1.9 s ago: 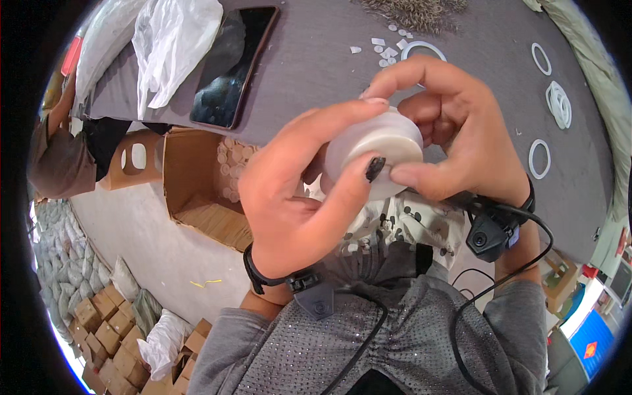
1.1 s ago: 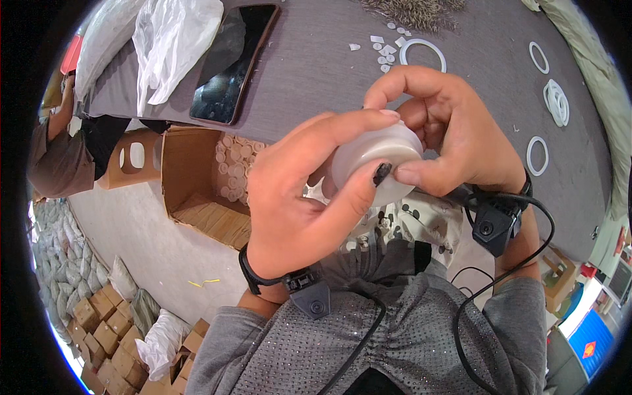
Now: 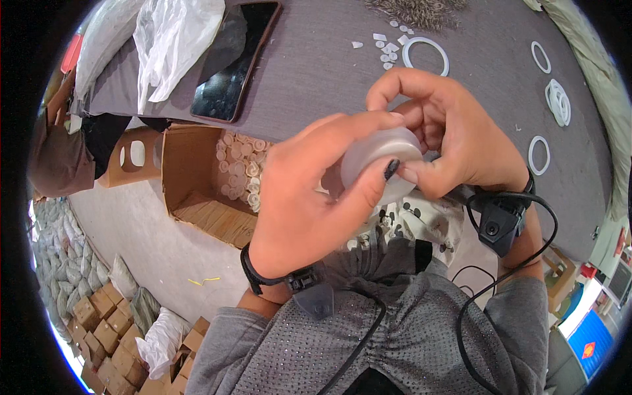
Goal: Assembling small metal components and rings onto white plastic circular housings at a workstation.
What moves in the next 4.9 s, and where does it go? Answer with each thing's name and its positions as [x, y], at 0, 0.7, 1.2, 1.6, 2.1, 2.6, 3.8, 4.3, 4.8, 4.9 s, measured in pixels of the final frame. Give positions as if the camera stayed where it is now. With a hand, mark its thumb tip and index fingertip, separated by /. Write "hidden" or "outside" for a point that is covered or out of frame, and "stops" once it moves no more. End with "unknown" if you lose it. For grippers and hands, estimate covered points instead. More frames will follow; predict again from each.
white round plastic housing: [381, 165] [364, 116] [357, 117] [340, 126] [230, 198] hidden hidden hidden hidden hidden
white round plastic housing: hidden hidden hidden hidden hidden hidden [365, 54] [351, 53] [348, 53] [347, 59]
left hand: [380, 168]/[385, 122] [367, 137]/[327, 64] [368, 142]/[337, 90] [347, 147]/[325, 109] [235, 202]/[228, 192] [227, 193]/[225, 179] [364, 56]/[355, 35] [349, 59]/[345, 42] [357, 56]/[357, 47] [355, 56]/[357, 52]
right hand: [406, 182]/[373, 119] [405, 137]/[369, 62] [402, 147]/[370, 63] [386, 120]/[371, 74] [494, 24]/[481, 16] [499, 19]/[496, 15] [460, 33]/[456, 32] [432, 16]/outside outside outside

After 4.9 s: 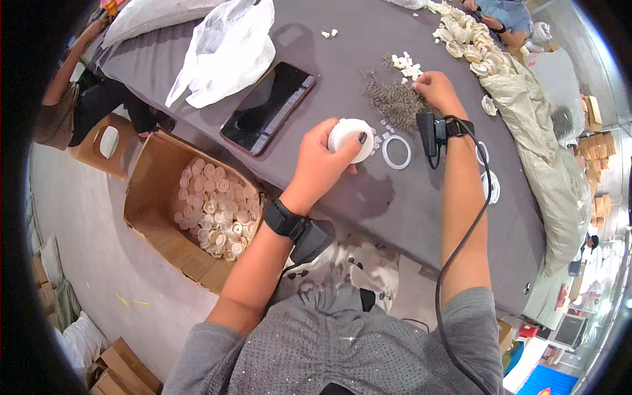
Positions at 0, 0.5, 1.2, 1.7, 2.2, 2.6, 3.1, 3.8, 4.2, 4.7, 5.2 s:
white round plastic housing: [352, 140] [376, 169] [378, 179] stops
small white plastic plug: hidden hidden hidden [403, 78] [424, 79] [440, 109] [442, 110] [422, 110] [414, 110] [450, 103] [454, 104]
small metal spring: hidden hidden hidden hidden hidden hidden [357, 69] [411, 104] [410, 109] hidden hidden
left hand: [357, 140]/[357, 137] [385, 172]/[373, 163] [374, 163]/[367, 155] [373, 165]/[368, 159] [371, 159]/[368, 149] [347, 71]/[357, 61] [352, 70]/[358, 57] [404, 103]/[414, 101] [407, 109]/[414, 105] [361, 101]/[365, 97] [369, 177]/[372, 147]
right hand: [413, 87]/[416, 85] [414, 88]/[419, 89] [409, 88]/[415, 85] [401, 83]/[406, 80] [431, 78]/[428, 78] [440, 114]/[437, 109] [445, 114]/[437, 109] [433, 111]/[417, 102] [425, 113]/[414, 105] [457, 111]/[452, 103] [461, 111]/[458, 105]

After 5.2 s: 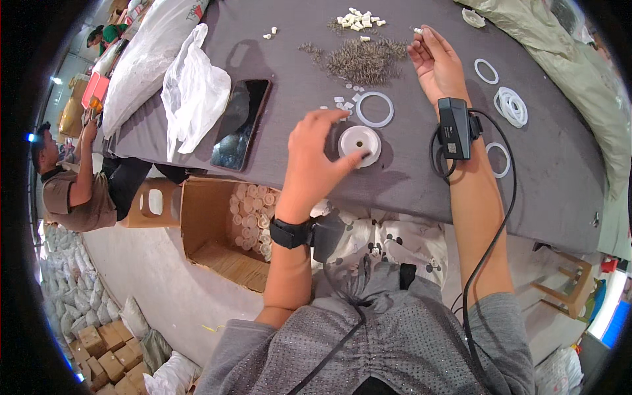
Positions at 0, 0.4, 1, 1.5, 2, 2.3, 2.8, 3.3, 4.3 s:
white round plastic housing: [359, 146] [325, 117] [316, 104] [320, 102] [330, 113] [331, 111] [324, 111] [301, 109] [280, 116]
small white plastic plug: [418, 31] [382, 59] [319, 105] hidden hidden hidden hidden hidden hidden
left hand: [354, 148]/[343, 117] [329, 127]/[317, 103] [291, 109]/[322, 95] [331, 102]/[327, 98] [332, 123]/[324, 112] [333, 116]/[331, 108] [326, 113]/[319, 99] [306, 112]/[305, 98] [283, 118]/[278, 106]
right hand: [430, 34]/[424, 30] [398, 56]/[380, 52] [335, 109]/[327, 107] [331, 102]/[332, 100] [332, 111]/[334, 105] [336, 109]/[341, 103] [376, 62]/[374, 66] [387, 55]/[387, 59] [354, 113]/[356, 105]

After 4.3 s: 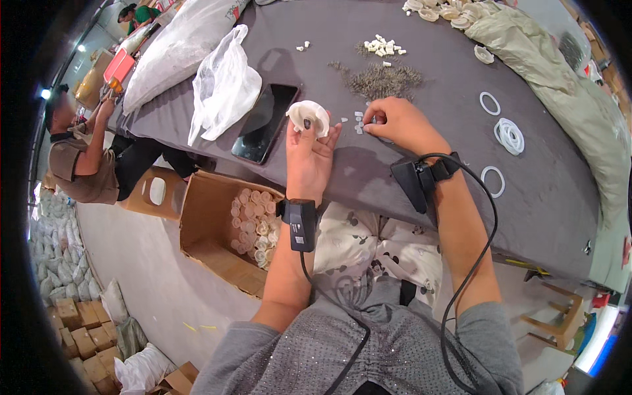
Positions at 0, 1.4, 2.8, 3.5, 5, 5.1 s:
right hand: [370, 129]/[373, 122] [382, 111]/[382, 106] [416, 83]/[408, 82] [377, 104]/[384, 101] [371, 114]/[377, 115] [370, 118]/[377, 117]

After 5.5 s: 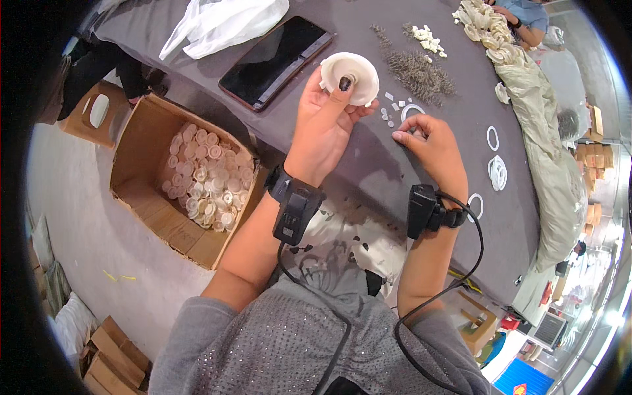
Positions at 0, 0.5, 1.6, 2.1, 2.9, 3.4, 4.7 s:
white round plastic housing: [349, 79] [347, 81] [354, 93] [362, 88] [354, 86] [348, 88] [342, 84]
white plastic carrier bag: [227, 22] [227, 22] [227, 22] [227, 22] [227, 22] [247, 11] [259, 6]
left hand: [347, 81]/[349, 66] [345, 83]/[347, 67] [352, 97]/[350, 77] [357, 91]/[359, 70] [350, 89]/[354, 72] [345, 88]/[346, 75] [342, 86]/[338, 73]
right hand: [397, 140]/[406, 134] [389, 129]/[398, 125] [390, 126]/[399, 120] [357, 4]/[360, 12] outside [278, 15]/[263, 4] [266, 3]/[266, 8]

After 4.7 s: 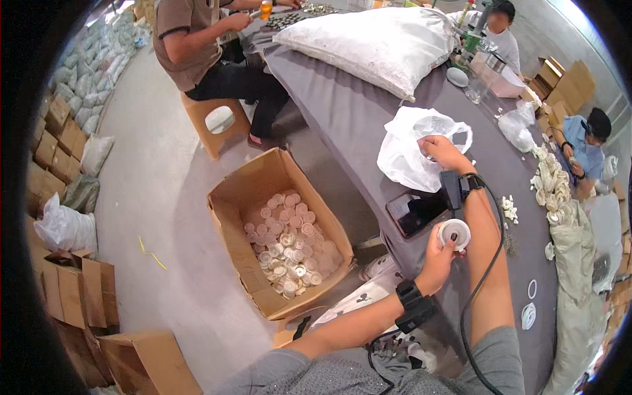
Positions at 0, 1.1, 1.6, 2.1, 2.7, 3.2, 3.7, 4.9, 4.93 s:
white round plastic housing: [454, 235] [451, 232] [464, 248] [457, 240] [460, 242] stops
handful of small translucent washers: hidden [520, 262] [494, 279] [491, 289] [493, 290] [488, 295] stops
left hand: [455, 237]/[453, 226] [455, 235]/[452, 221] [466, 250]/[465, 236] [458, 245]/[458, 228] [462, 245]/[460, 229] stops
right hand: [421, 145]/[417, 147] [530, 243]/[523, 258] [500, 270]/[494, 285] [503, 276]/[492, 281] [515, 282]/[510, 278] [497, 286]/[491, 285] [492, 305]/[494, 300] stops

